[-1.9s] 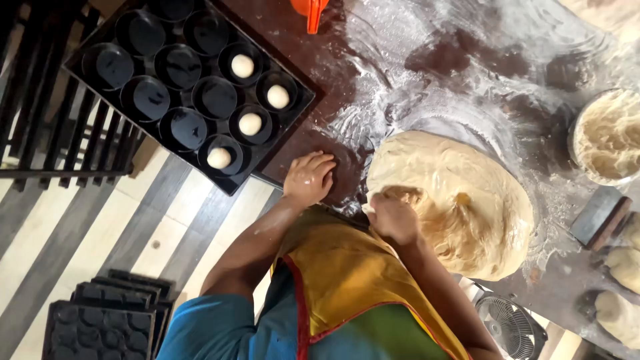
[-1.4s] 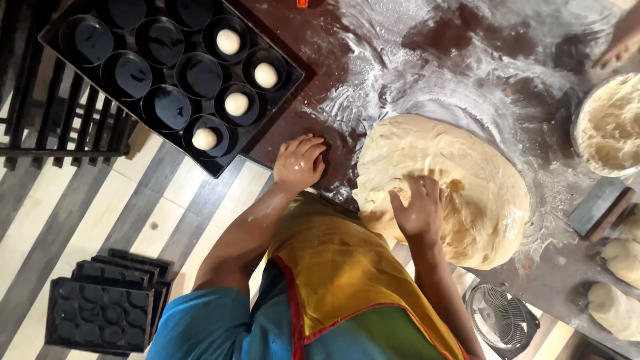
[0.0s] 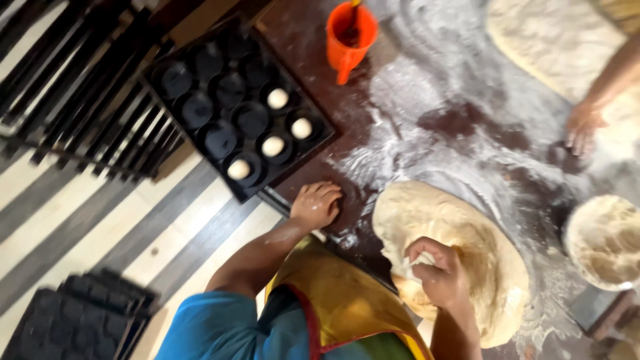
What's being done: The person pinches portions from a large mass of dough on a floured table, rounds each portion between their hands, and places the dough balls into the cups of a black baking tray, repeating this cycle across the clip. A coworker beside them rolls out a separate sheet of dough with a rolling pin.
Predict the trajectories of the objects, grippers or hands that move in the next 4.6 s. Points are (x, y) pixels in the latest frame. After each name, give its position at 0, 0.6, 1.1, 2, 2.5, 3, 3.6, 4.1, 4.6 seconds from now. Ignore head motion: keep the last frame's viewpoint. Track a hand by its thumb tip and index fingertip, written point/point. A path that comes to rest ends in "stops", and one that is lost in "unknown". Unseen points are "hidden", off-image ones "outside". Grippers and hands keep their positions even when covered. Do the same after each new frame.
small round dough ball: (420, 261) (387, 214) hidden hidden hidden hidden hidden hidden hidden
left hand: (334, 206)/(338, 196) (366, 212)/(372, 195) (330, 210)/(339, 197) (341, 213)/(342, 208) (337, 220)/(343, 217) (331, 213)/(338, 207) (332, 173)/(332, 167) (334, 181)/(335, 173) (345, 186)/(337, 171)
right hand: (418, 269)/(413, 262) (399, 227)/(401, 204) (405, 231)/(427, 210) (396, 219)/(417, 196) (389, 223)/(408, 201) (390, 223)/(407, 200) (389, 225)/(406, 204) (393, 223)/(409, 202) (390, 227)/(406, 207)

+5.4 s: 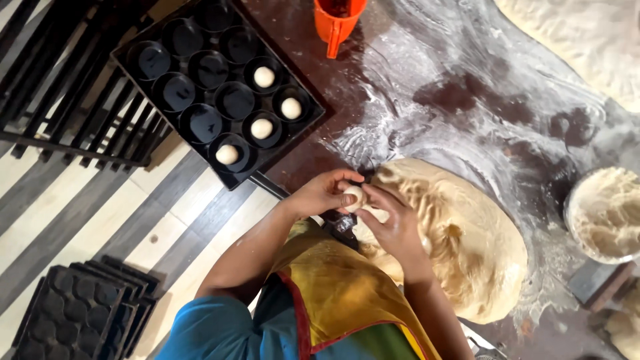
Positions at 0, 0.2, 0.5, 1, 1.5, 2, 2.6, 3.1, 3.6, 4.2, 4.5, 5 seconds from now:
small round dough ball: (353, 197) (356, 203) (357, 218) hidden hidden hidden (334, 176) (354, 213) hidden hidden hidden hidden
left hand: (353, 199)/(362, 182) (360, 202)/(374, 186) (364, 214)/(373, 212) (331, 161)/(332, 142) (339, 156)/(339, 153) (342, 166)/(337, 152) (337, 183)/(336, 168) (361, 201)/(373, 198) (308, 202)/(311, 181) (317, 158)/(315, 151) (310, 179)/(310, 171) (315, 163)/(317, 155)
right hand: (358, 210)/(366, 185) (360, 209)/(363, 195) (368, 220)/(368, 217) (389, 231)/(408, 205) (381, 229)/(384, 235) (386, 219)/(390, 231) (384, 218)/(382, 216) (361, 206)/(363, 200) (396, 226)/(405, 208) (378, 214)/(395, 190) (379, 212)/(393, 189) (382, 208)/(394, 186)

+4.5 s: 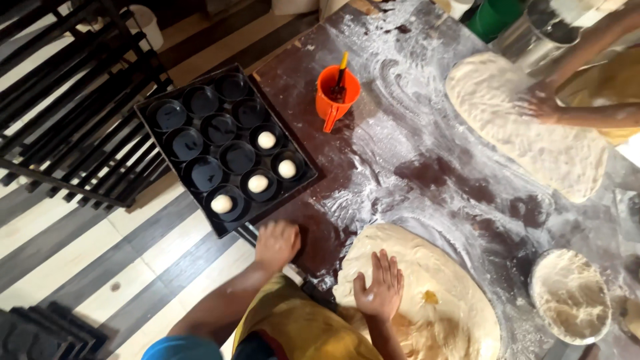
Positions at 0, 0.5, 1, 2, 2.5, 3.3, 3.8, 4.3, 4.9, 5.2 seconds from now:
small round dough ball: hidden hidden (262, 192) (239, 152) (239, 152) (239, 152) (279, 194) (329, 246) hidden hidden
left hand: (298, 236)/(299, 228) (305, 222)/(307, 215) (266, 199)/(265, 190) (261, 177)/(260, 174) (329, 277)/(335, 259) (336, 264)/(336, 253) (244, 155)/(242, 144) (332, 234)/(335, 235) (351, 284)/(358, 276) (304, 254)/(302, 242)
right hand: (359, 275)/(374, 254) (362, 272)/(374, 251) (385, 288)/(384, 275) (342, 317)/(344, 318) (377, 265)/(370, 269) (345, 283)/(353, 258) (344, 286)/(353, 261) (336, 255)/(342, 239) (360, 286)/(355, 285) (387, 289)/(376, 294)

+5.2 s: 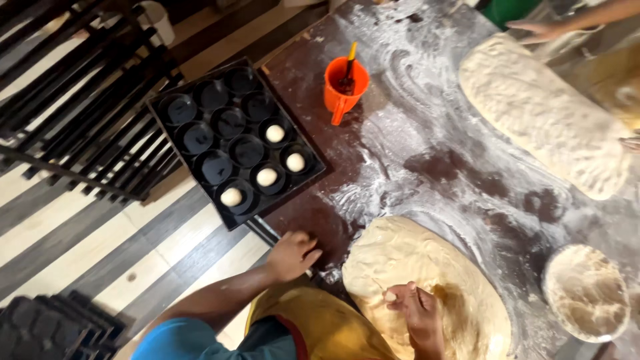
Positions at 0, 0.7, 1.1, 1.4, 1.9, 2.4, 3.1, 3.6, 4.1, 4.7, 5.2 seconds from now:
small round dough ball: hidden hidden hidden hidden hidden hidden hidden (388, 296) (395, 274) (375, 293) hidden
left hand: (317, 254)/(315, 242) (319, 217)/(318, 211) (314, 227)/(314, 220) (320, 246)/(325, 237) (308, 244)/(312, 240) (253, 152)/(248, 144) (360, 310)/(392, 271) (378, 310)/(390, 300) (383, 305)/(400, 253) (374, 301)/(392, 281) (306, 265)/(310, 245)
right hand: (401, 290)/(389, 294) (368, 284)/(389, 257) (363, 277)/(379, 256) (364, 273)/(378, 252) (366, 272)/(376, 252) (364, 283)/(372, 263) (365, 278)/(371, 268) (388, 306)/(390, 301) (409, 309)/(411, 273) (376, 288)/(377, 284) (398, 297)/(391, 285)

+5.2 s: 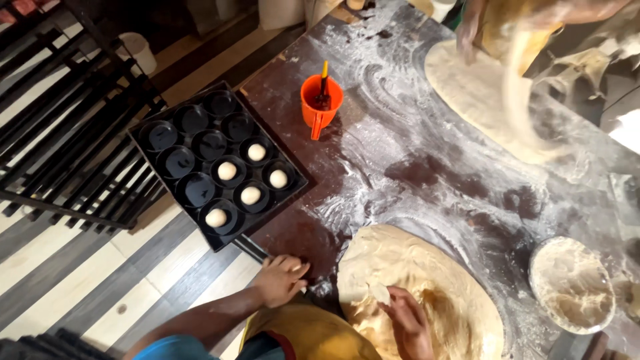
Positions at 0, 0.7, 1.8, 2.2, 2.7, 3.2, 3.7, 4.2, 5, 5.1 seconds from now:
left hand: (302, 281)/(304, 261) (314, 226)/(317, 222) (311, 259)/(321, 249) (319, 251)/(323, 242) (307, 257)/(312, 246) (351, 284)/(348, 280) (318, 263)/(317, 253) (320, 240)/(317, 226) (303, 228)/(303, 219) (316, 247)/(318, 238)
right hand: (394, 304)/(387, 293) (369, 298)/(376, 296) (373, 288)/(370, 278) (367, 289)/(370, 287) (370, 289)/(377, 274) (348, 287)/(353, 265) (408, 269)/(412, 262) (357, 297)/(367, 275) (366, 278)/(377, 258) (367, 278)/(375, 259)

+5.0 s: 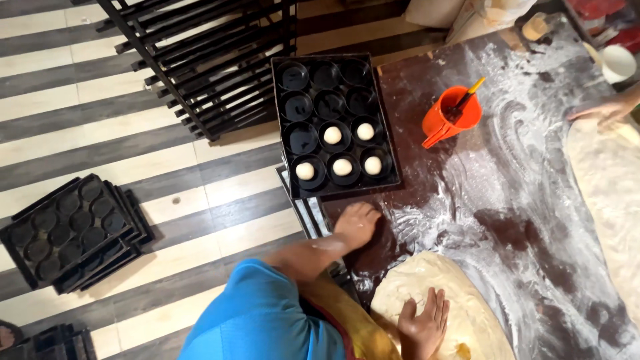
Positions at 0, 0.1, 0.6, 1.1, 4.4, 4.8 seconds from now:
left hand: (373, 222)/(378, 215) (376, 245)/(382, 238) (353, 256)/(367, 249) (306, 147)/(304, 134) (386, 303)/(412, 262) (387, 275)/(392, 271)
right hand: (411, 300)/(431, 288) (412, 300)/(430, 288) (414, 302)/(430, 289) (417, 307)/(432, 293) (414, 281)/(413, 273) (457, 307)/(457, 302)

